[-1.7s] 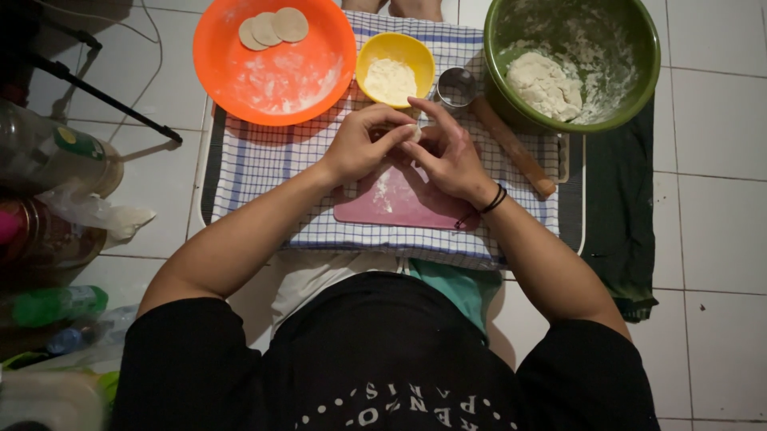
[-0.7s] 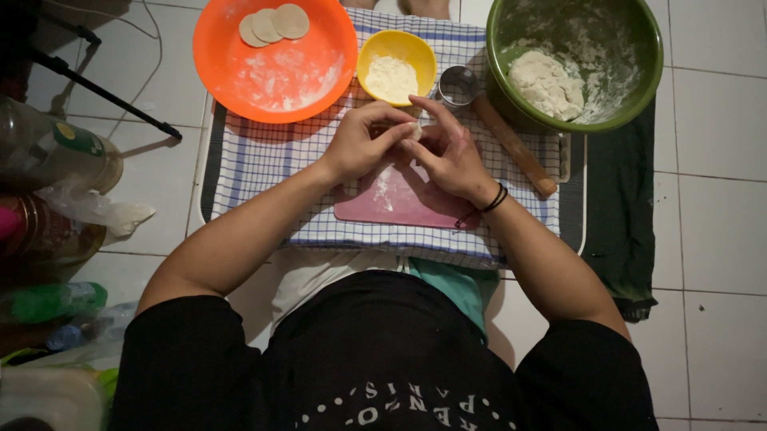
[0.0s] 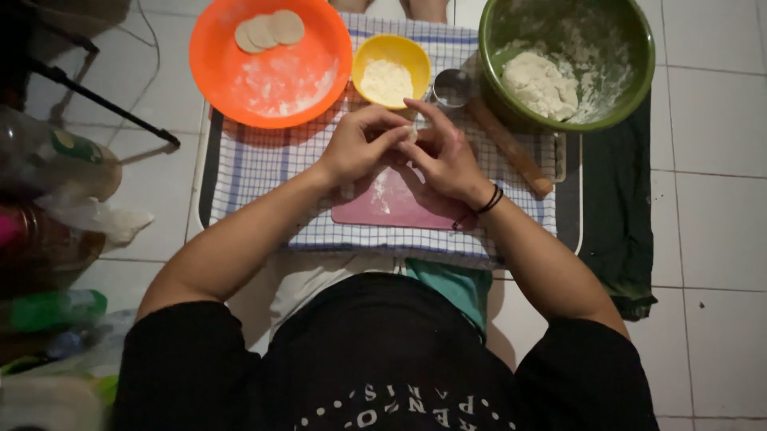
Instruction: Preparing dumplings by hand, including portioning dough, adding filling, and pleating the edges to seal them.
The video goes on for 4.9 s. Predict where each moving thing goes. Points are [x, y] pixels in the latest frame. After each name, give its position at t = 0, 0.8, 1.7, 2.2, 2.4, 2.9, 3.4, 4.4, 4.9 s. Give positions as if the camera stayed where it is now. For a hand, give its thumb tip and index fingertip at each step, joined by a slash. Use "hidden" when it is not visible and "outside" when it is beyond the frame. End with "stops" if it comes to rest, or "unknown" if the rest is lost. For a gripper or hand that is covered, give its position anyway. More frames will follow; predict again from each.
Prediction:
left hand: [412, 136]/[418, 128] [412, 135]/[416, 128] [408, 131]/[412, 124] [398, 125]/[398, 115] [405, 124]/[404, 115] [411, 129]/[407, 117] [407, 130]/[407, 120] [401, 120]/[405, 103] [403, 125]/[403, 121]
right hand: [402, 149]/[403, 100] [402, 149]/[403, 100] [410, 143]/[413, 93] [392, 160]/[397, 99] [402, 146]/[409, 95] [399, 153]/[405, 97] [402, 145]/[409, 97] [406, 134]/[410, 121] [403, 138]/[408, 126]

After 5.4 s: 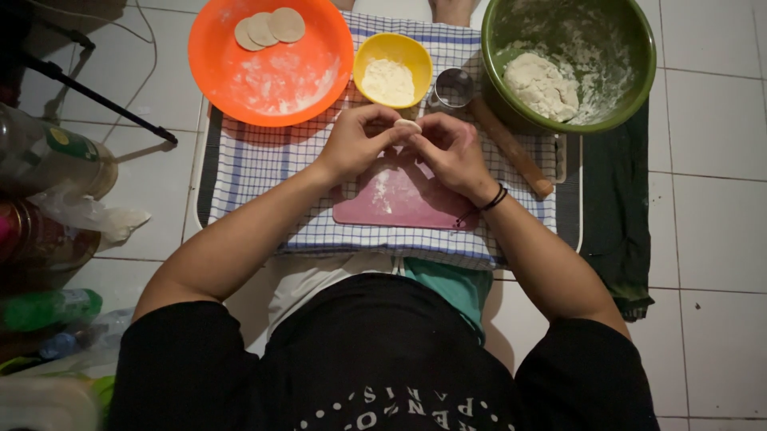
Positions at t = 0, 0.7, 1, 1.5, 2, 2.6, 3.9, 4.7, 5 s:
left hand: [410, 129]/[405, 121] [414, 134]/[409, 123] [413, 139]/[408, 128] [412, 140]/[409, 126] [412, 138]/[409, 131] [407, 122]/[410, 121] [413, 125]/[410, 121] [406, 127]/[405, 122] [408, 137]/[410, 136]
right hand: [408, 137]/[408, 130] [403, 143]/[403, 132] [400, 150]/[399, 131] [400, 150]/[402, 143] [404, 149]/[400, 140] [399, 149]/[404, 152] [405, 142]/[409, 142] [428, 152]/[429, 132] [557, 60]/[563, 57]

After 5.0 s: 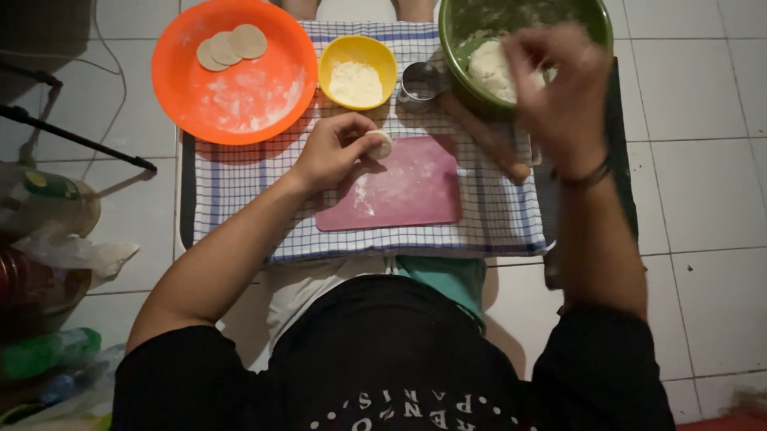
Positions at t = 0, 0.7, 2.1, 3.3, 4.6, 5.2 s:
right hand: [510, 48]/[514, 44] [498, 73]/[509, 64] [498, 50]/[496, 39] [381, 148]/[381, 140] [380, 140]/[382, 138] [526, 50]/[531, 46]

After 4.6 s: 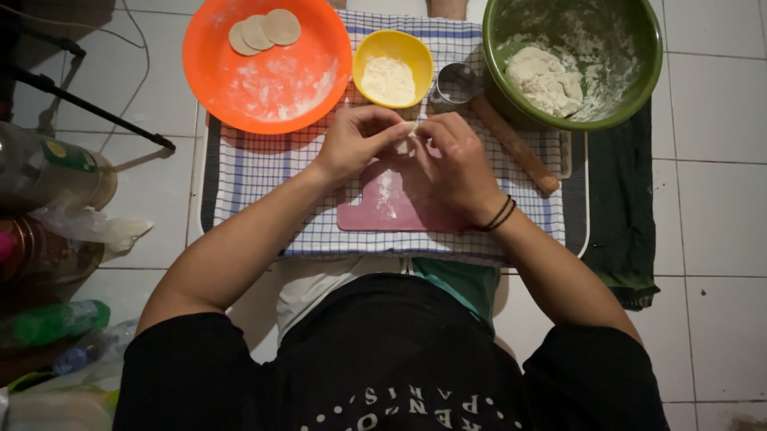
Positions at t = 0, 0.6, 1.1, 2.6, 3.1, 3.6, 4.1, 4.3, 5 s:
small dumpling dough piece: [406, 139] [406, 138] [400, 141] [396, 147] [390, 138] [402, 140] [413, 141] stops
left hand: [409, 129]/[404, 124] [405, 136]/[409, 130] [404, 138]/[403, 117] [504, 261]/[523, 254] [593, 222]/[537, 179] [437, 136]/[423, 145] [407, 128]/[416, 102] [406, 125]/[426, 114] [408, 116]/[432, 114]
right hand: [414, 138]/[417, 135] [576, 59]/[582, 55] [408, 163]/[412, 118] [392, 138]/[381, 138] [386, 133]/[375, 130] [398, 154]/[399, 174] [398, 141]/[401, 153] [400, 131]/[401, 152] [401, 132]/[402, 153]

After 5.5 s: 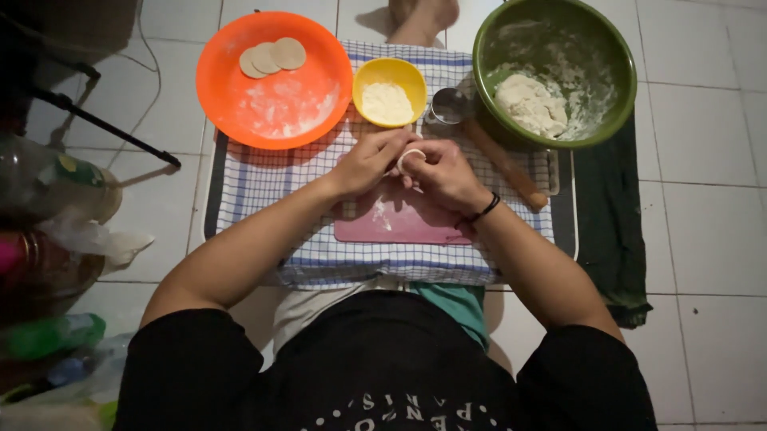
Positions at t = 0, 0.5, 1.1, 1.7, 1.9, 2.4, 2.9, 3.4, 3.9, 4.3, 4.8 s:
small dumpling dough piece: [411, 160] [407, 154] [398, 161] [404, 152] [404, 147] [398, 150] [406, 146] [402, 139] stops
left hand: [402, 133]/[427, 140] [412, 125]/[422, 159] [402, 123]/[426, 141] [389, 110]/[425, 121] [398, 119]/[420, 130] [406, 155]/[404, 143] [406, 165]/[412, 143] [403, 150]/[411, 135] [401, 148]/[404, 140] [398, 143]/[403, 142] [397, 142]/[404, 145]
right hand: [401, 162]/[401, 173] [397, 146]/[406, 165] [393, 150]/[392, 170] [404, 156]/[399, 138] [405, 148]/[400, 131] [393, 171]/[390, 122] [402, 150]/[393, 122] [407, 144]/[395, 117] [406, 140]/[396, 126] [400, 140]/[398, 135] [407, 141]/[401, 140]

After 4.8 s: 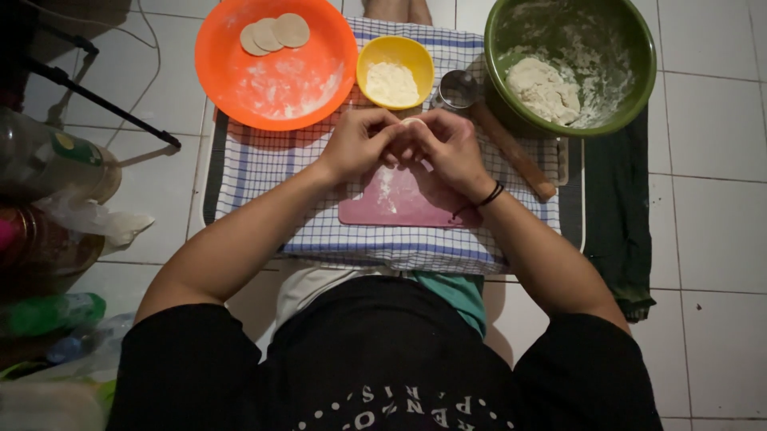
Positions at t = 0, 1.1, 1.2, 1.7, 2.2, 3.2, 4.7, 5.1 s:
small dumpling dough piece: [412, 123] [415, 126] [416, 124] [441, 113] [419, 139] [407, 150] stops
left hand: [402, 126]/[409, 129] [409, 133]/[410, 120] [407, 128]/[410, 116] [402, 120]/[405, 122] [404, 121]/[402, 139] [406, 155]/[408, 144] [406, 137]/[412, 125] [406, 143]/[410, 136]
right hand: [413, 125]/[407, 124] [409, 136]/[410, 124] [411, 132]/[414, 123] [429, 110]/[440, 101] [414, 144]/[415, 130] [403, 158]/[413, 94] [404, 159]/[405, 102] [403, 163]/[403, 104]

